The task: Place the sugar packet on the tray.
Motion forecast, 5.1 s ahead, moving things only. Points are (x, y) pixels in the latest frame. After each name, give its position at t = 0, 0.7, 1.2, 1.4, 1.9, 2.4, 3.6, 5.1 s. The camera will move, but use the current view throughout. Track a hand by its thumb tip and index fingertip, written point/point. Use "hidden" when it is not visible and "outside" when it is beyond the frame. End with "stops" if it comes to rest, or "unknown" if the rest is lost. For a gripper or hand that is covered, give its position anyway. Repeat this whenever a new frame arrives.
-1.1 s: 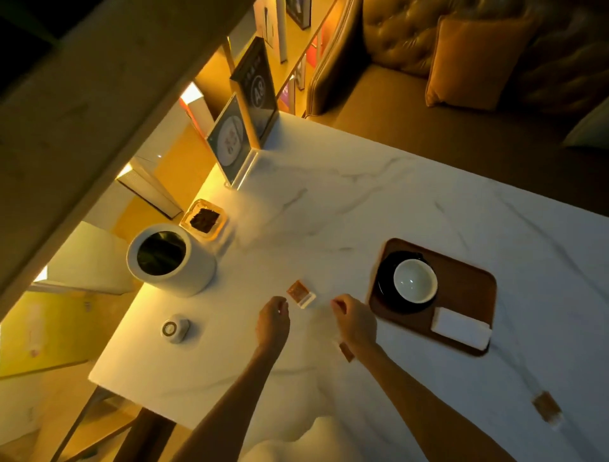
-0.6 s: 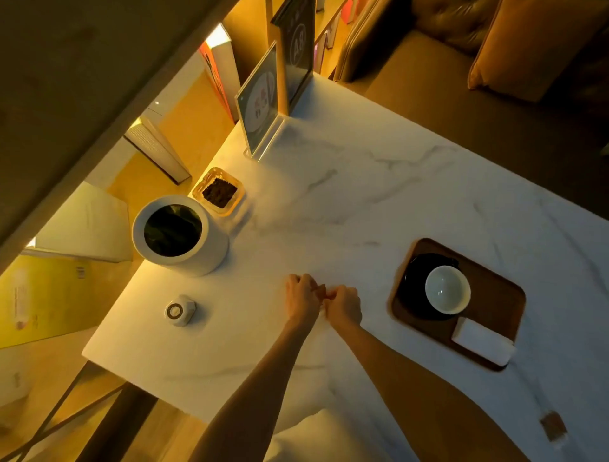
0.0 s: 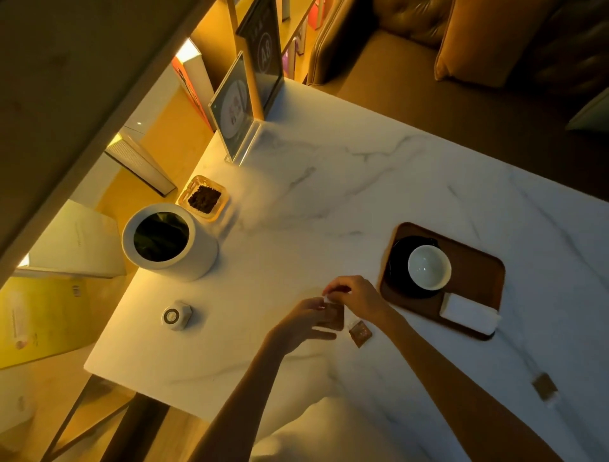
brown and white sugar packet: (331, 314) (317, 326) (350, 337) (373, 347) (474, 386) (518, 393) outside outside
brown and white sugar packet: (360, 333) (360, 336) (365, 345) (388, 359) hidden hidden hidden hidden
left hand: (338, 313)/(340, 307) (322, 331)/(325, 324) (362, 338)/(357, 336) (382, 348)/(379, 344) (484, 396)/(470, 382) (524, 394)/(515, 388) outside outside
right hand: (327, 294)/(322, 292) (364, 340)/(369, 338) (362, 350)/(366, 346) (380, 361)/(384, 359) (549, 414)/(541, 412) (572, 402)/(572, 396) outside outside

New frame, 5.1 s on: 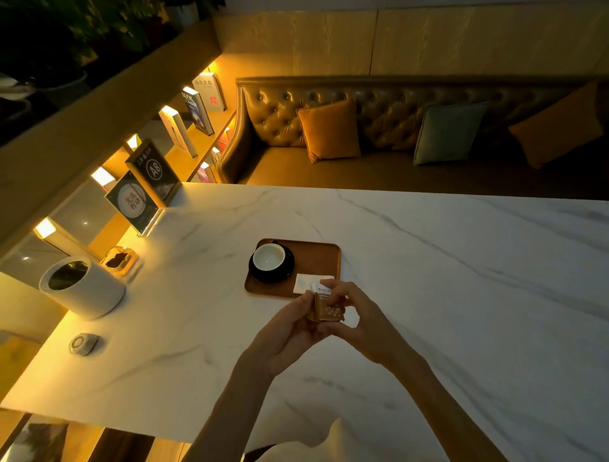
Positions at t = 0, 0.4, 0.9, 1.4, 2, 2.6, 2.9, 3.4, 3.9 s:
brown and white sugar packet: (326, 304) (317, 301) (306, 295) (290, 279) (311, 250) (318, 256) stops
left hand: (312, 292)/(333, 290) (307, 289)/(326, 286) (301, 296)/(293, 273) (277, 275)/(277, 263) (301, 248)/(300, 242) (309, 254)/(309, 251) (308, 254)/(308, 251) (309, 255)/(308, 252) (306, 249)/(306, 250)
right hand: (319, 322)/(327, 298) (306, 318)/(316, 296) (316, 293)/(313, 299) (297, 277)/(305, 264) (323, 247)/(324, 244) (329, 252)/(331, 253) stops

